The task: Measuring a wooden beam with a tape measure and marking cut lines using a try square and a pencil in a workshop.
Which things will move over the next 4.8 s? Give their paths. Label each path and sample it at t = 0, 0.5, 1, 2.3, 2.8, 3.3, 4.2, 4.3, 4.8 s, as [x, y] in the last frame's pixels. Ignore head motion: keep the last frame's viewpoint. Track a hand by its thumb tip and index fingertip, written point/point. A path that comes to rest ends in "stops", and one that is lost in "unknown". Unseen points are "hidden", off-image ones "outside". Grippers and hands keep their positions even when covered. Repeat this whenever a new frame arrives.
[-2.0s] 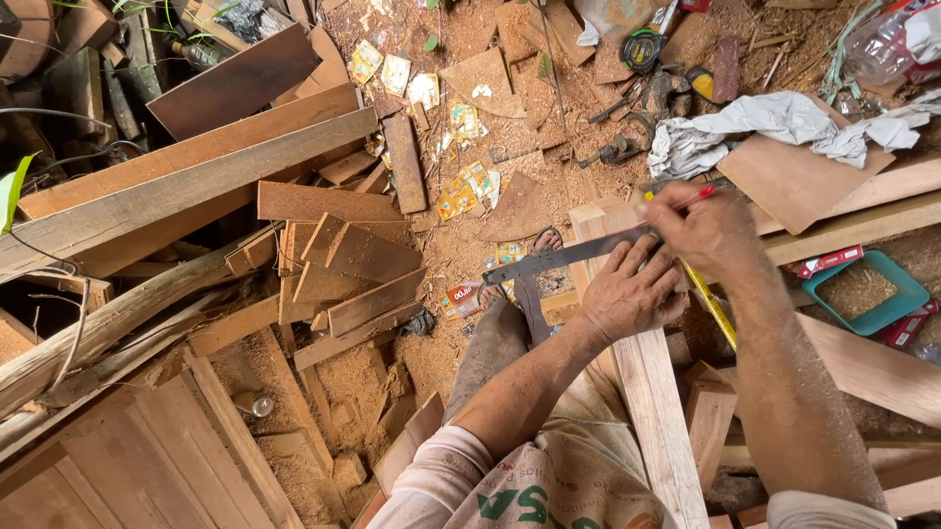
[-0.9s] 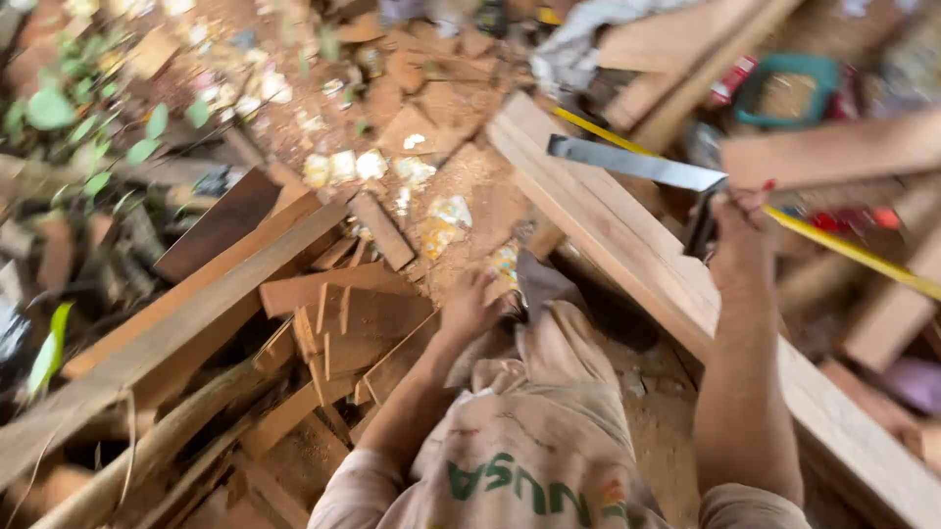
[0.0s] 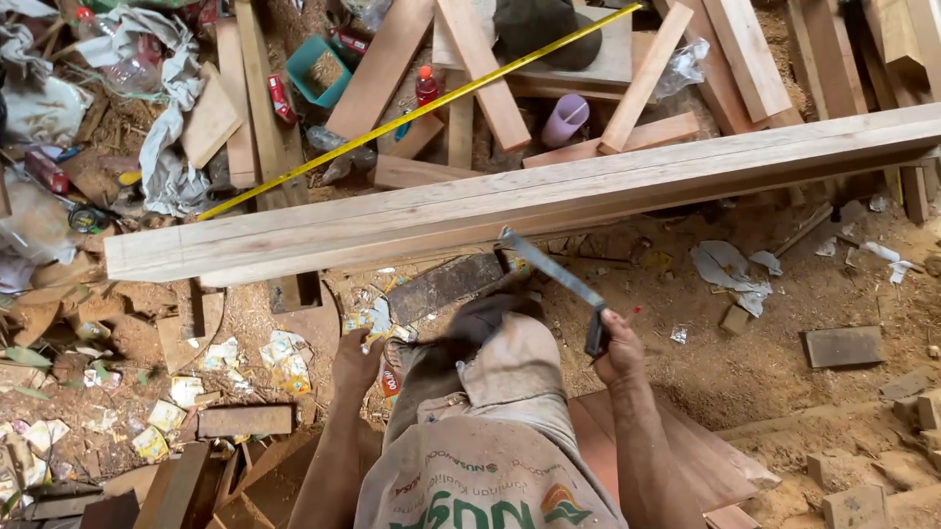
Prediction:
metal try square with black handle: [573, 285] [762, 97] [665, 50] [642, 56] stops
red-capped marking pen: [631, 314] [782, 160] hidden hidden hidden hidden hidden hidden hidden
long pale wooden beam with dark grain: [529, 204] [529, 204] [529, 204] [529, 204] [529, 204] [529, 204] [647, 167] [677, 155] [672, 158]
long pinkish wooden beam: [526, 181] [526, 181] [526, 181] [526, 181] [526, 181] [526, 181] [619, 163] [648, 153] [646, 156]
left hand: [384, 341]/[370, 332] [557, 222]/[533, 184] [565, 220]/[558, 160] [557, 212]/[551, 155] [568, 276]/[550, 262] [667, 417]/[643, 435] [563, 213]/[544, 148] [566, 207]/[544, 149] [541, 205]/[533, 166]
right hand: [607, 313]/[606, 314] [750, 150]/[758, 146] [653, 87]/[658, 82] unknown

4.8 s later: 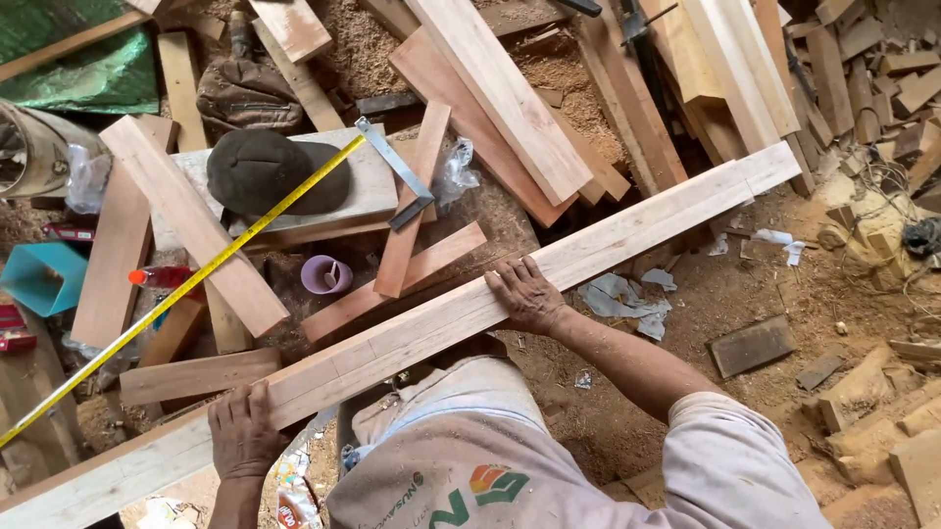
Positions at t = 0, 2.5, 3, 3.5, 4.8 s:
long pale wooden beam with dark grain: [412, 341] [313, 445] [313, 445] [372, 403] [441, 353]
long pinkish wooden beam: [403, 322] [369, 337] [403, 328] stops
left hand: [290, 415]/[260, 383] [355, 431]/[326, 390] [282, 443]/[219, 465] [275, 468]/[298, 447] [242, 444]/[260, 435]

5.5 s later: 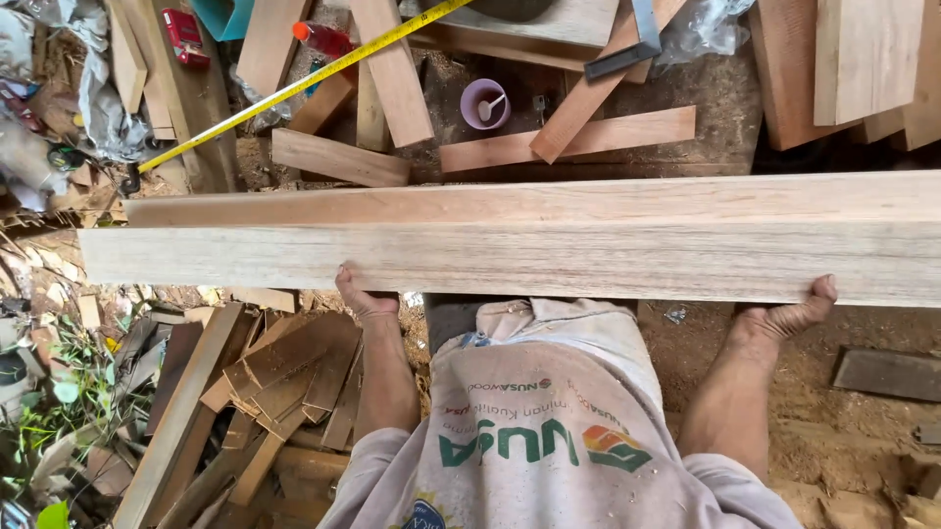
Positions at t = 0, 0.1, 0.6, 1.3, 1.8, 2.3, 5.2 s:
metal try square with black handle: [644, 29] [644, 29] [644, 29] [644, 29] [644, 29] [644, 29] [539, 296]
long pale wooden beam with dark grain: [537, 262] [537, 260] [534, 254] [522, 258] [531, 250] [522, 248] [609, 218]
left hand: [351, 269]/[355, 266] [344, 267]/[352, 260] [327, 244]/[330, 254] [319, 224]/[329, 261] [315, 216]/[324, 263] [312, 206]/[336, 246] [551, 448]/[551, 422]
right hand: [817, 279]/[818, 266] [819, 275]/[819, 266] [826, 253]/[840, 260] [809, 223]/[823, 236] [835, 206]/[859, 261] [785, 119]/[847, 113] unknown

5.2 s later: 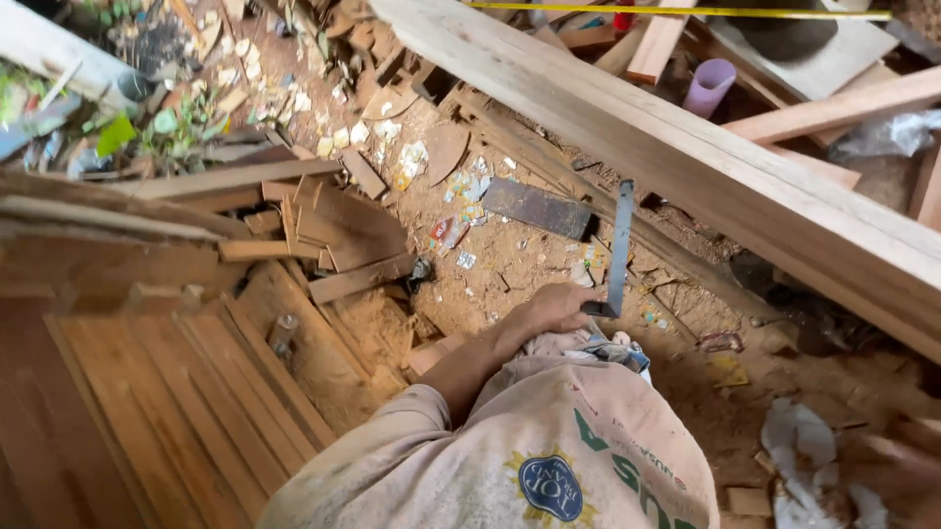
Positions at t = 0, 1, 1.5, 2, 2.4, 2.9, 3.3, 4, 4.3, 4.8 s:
metal try square with black handle: [619, 264] [676, 242] [897, 291] outside outside outside outside outside outside outside
red-capped marking pen: hidden [608, 289] [746, 354] [813, 517] outside outside outside outside outside outside
left hand: [584, 323]/[595, 309] [568, 308]/[577, 301] [496, 319]/[539, 286] [654, 391]/[709, 362] [751, 369]/[784, 353] outside outside outside outside outside

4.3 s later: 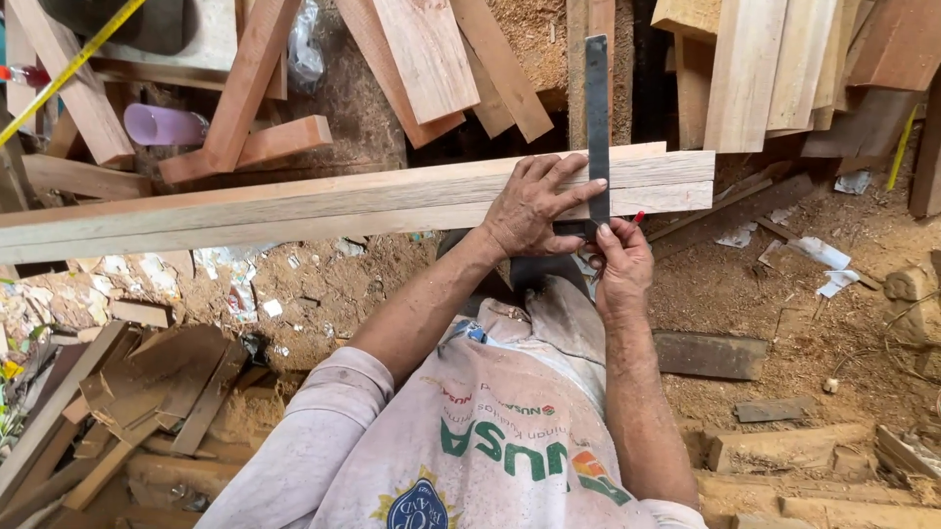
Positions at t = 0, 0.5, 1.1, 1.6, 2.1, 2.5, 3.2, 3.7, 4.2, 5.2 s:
red-capped marking pen: [631, 226] [633, 224] [636, 222] [636, 225] [636, 225] [637, 223] [638, 222] [638, 223] [711, 245] [661, 228]
right hand: [601, 225]/[605, 222] [604, 226]/[608, 221] [608, 226]/[609, 222] [608, 226]/[609, 223] [604, 227]/[607, 223] [605, 226]/[608, 223] [607, 227]/[610, 225] [607, 227]/[610, 224] [689, 218]/[653, 217] [629, 205]/[639, 199]

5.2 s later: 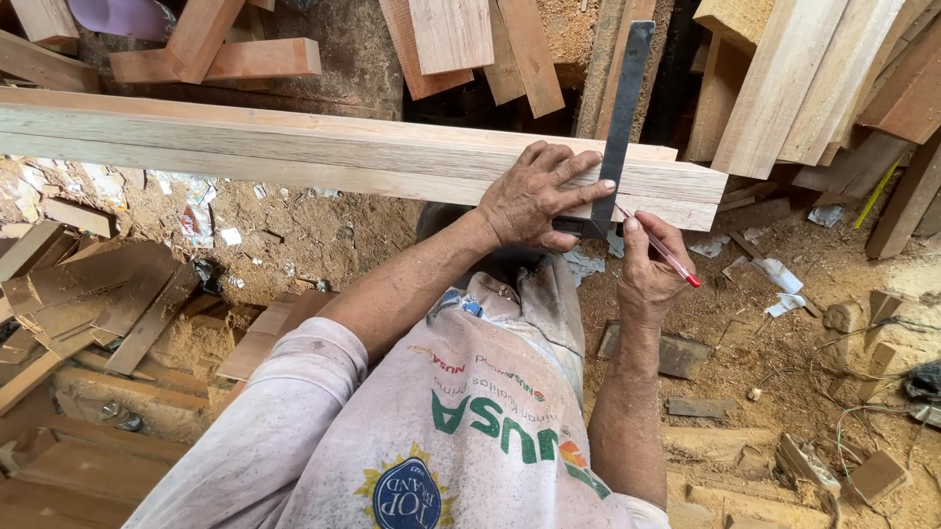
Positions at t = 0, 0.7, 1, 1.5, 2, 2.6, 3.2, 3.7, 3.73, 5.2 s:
red-capped marking pen: [659, 247] [666, 249] [676, 241] [651, 232] [643, 238] [698, 255] [640, 257] [638, 256] [638, 257] [648, 231]
right hand: [632, 217]/[643, 213] [636, 215]/[642, 214] [648, 205]/[655, 203] [625, 227]/[617, 227] [605, 229]/[609, 225] [662, 232]/[646, 232] [626, 230]/[633, 218] [625, 226]/[628, 214] [625, 226]/[628, 215] [637, 196]/[637, 187]

